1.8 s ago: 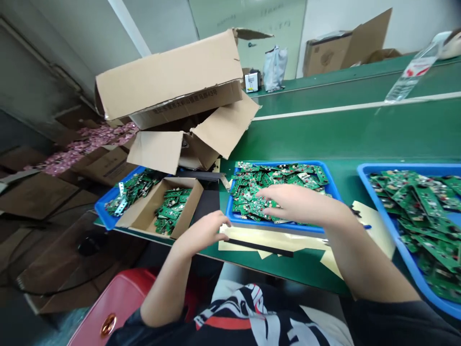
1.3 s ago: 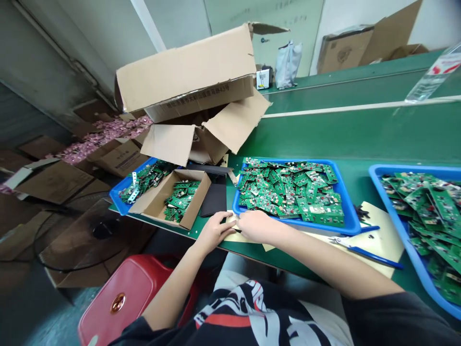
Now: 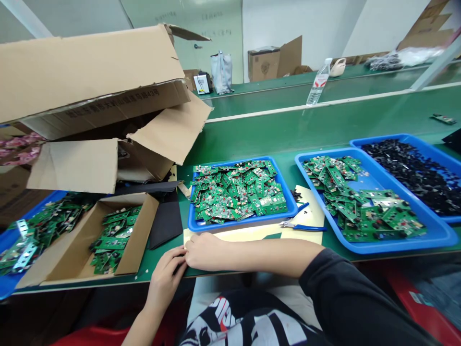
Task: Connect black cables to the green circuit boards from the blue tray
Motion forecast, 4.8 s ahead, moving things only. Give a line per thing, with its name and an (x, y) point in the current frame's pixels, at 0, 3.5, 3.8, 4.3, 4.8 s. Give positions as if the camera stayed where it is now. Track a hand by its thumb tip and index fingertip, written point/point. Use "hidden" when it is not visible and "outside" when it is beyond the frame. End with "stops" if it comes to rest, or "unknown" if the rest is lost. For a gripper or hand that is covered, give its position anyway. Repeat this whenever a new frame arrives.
thin black cable strip: hidden (355, 181) (363, 166) (277, 162) (267, 173)
left hand: (183, 260)/(187, 264) (191, 252)/(195, 239) (189, 248)/(194, 236) (219, 208)/(219, 196) (213, 191)/(216, 195)
right hand: (188, 259)/(193, 261) (400, 167)/(384, 166) (386, 167)/(380, 169) (285, 131)/(294, 121) (261, 138)/(267, 130)

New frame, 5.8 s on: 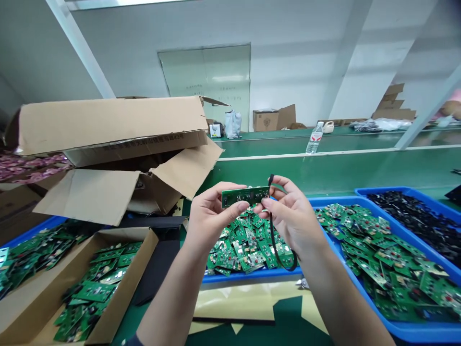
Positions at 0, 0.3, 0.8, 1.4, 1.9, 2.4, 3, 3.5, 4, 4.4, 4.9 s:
thin black cable strip: (274, 245) (275, 239) (279, 231) hidden hidden hidden hidden hidden (261, 198) (269, 197) (271, 198)
green circuit board: (245, 196) (226, 197) (245, 206) (245, 214) (248, 215) (248, 213) (250, 213) (256, 214) (232, 204) (256, 209) (254, 211)
left hand: (249, 203)/(243, 189) (232, 188)/(234, 183) (256, 205)/(258, 211) (255, 216)/(260, 214) (255, 213)/(266, 214) (254, 209)/(265, 212) (255, 206)/(250, 223) (259, 215)/(252, 233) (234, 201)/(241, 212) (252, 219)/(267, 203) (257, 221)/(266, 205)
right hand: (261, 201)/(270, 181) (278, 195)/(277, 184) (270, 207)/(262, 196) (265, 223)/(254, 186) (265, 222)/(251, 187) (266, 220)/(251, 187) (269, 212)/(254, 193) (271, 207)/(257, 208) (372, 184)/(376, 172) (265, 209)/(263, 215) (269, 209)/(268, 218)

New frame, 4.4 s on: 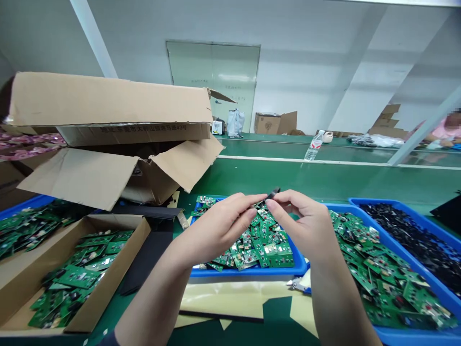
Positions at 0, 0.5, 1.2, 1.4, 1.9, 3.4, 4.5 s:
thin black cable strip: (274, 193) (275, 194) (311, 213) (312, 220) (308, 228) (301, 213) (291, 266)
green circuit board: (259, 204) (256, 206) (256, 201) (258, 203) (260, 210) (260, 222) (261, 227)
left hand: (256, 213)/(270, 199) (259, 216)/(268, 202) (253, 207)/(266, 189) (253, 207)/(266, 191) (264, 225)/(270, 199) (266, 216)/(277, 199) (254, 249)/(267, 224)
right hand: (268, 204)/(266, 211) (273, 205)/(271, 213) (278, 208)/(266, 222) (269, 223)/(266, 235) (265, 221)/(272, 238) (282, 206)/(275, 211) (274, 225)/(273, 227)

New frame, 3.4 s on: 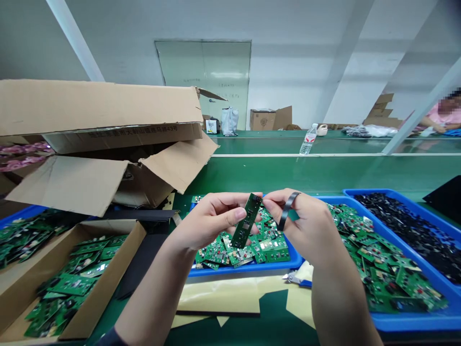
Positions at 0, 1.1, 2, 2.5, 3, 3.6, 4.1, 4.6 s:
thin black cable strip: (287, 209) (274, 263) (271, 233) (257, 213) (260, 217) (272, 243) (257, 225) hidden
green circuit board: (246, 220) (245, 225) (245, 213) (227, 191) (248, 207) (243, 216) (244, 206) (252, 199)
left hand: (249, 215)/(263, 197) (237, 248)/(249, 222) (246, 224)/(255, 209) (236, 202)/(238, 184) (245, 213)/(251, 199) (245, 228)/(253, 208) (247, 222)/(250, 201) (249, 212)/(257, 186)
right hand: (268, 203)/(261, 208) (257, 223)/(258, 225) (263, 219)/(260, 228) (293, 245)/(285, 246) (260, 216)/(260, 231) (253, 227)/(264, 241) (251, 214)/(255, 226) (255, 206)/(254, 213)

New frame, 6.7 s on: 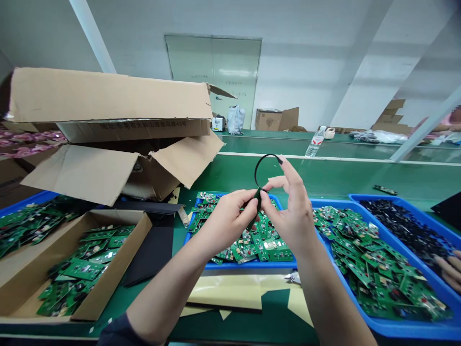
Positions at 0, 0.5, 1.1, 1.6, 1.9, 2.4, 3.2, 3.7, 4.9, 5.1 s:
thin black cable strip: (260, 160) (271, 174) (254, 158) (261, 157) (306, 179) (310, 191) (255, 162) (254, 156) (259, 187) (257, 187)
green circuit board: (256, 207) (243, 194) (250, 198) (263, 202) (306, 206) hidden hidden hidden hidden hidden
green circuit board: hidden hidden hidden hidden hidden hidden (252, 192) (240, 178) (236, 192) (234, 190)
left hand: (259, 202)/(262, 216) (246, 198)/(249, 211) (254, 203)/(257, 212) (257, 197)/(252, 191) (241, 227)/(241, 214) (246, 234)/(246, 229) (243, 199)/(251, 191) (232, 171)/(234, 169) (257, 196)/(248, 202) (254, 194)/(246, 199)
right hand: (266, 192)/(278, 157) (274, 184)/(289, 162) (257, 197)/(279, 156) (270, 190)/(282, 155) (309, 200)/(312, 176) (327, 215)/(329, 200) (260, 187)/(276, 161) (263, 186)/(273, 159) (272, 188)/(257, 180) (267, 185)/(266, 164)

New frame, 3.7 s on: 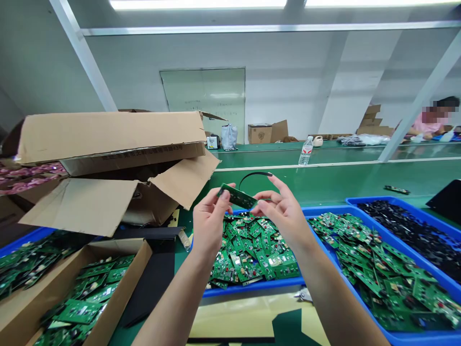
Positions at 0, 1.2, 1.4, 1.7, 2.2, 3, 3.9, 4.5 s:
thin black cable strip: (248, 175) (256, 203) (255, 203) (253, 201) (263, 221) (270, 249) (268, 250) (273, 246)
green circuit board: (237, 197) (235, 210) (232, 209) (234, 208) (243, 219) (248, 220) stops
left hand: (229, 192)/(231, 189) (255, 212)/(247, 219) (252, 211)/(245, 217) (251, 208)/(250, 211) (254, 211)/(258, 200) (252, 216)/(263, 211) (254, 215)/(266, 216) (254, 213)/(263, 216)
right hand: (259, 202)/(266, 175) (268, 203)/(253, 197) (263, 201)/(260, 181) (255, 209)/(255, 209) (267, 198)/(267, 199) (262, 219)/(259, 225) (261, 218)/(259, 224) (266, 214)/(265, 220)

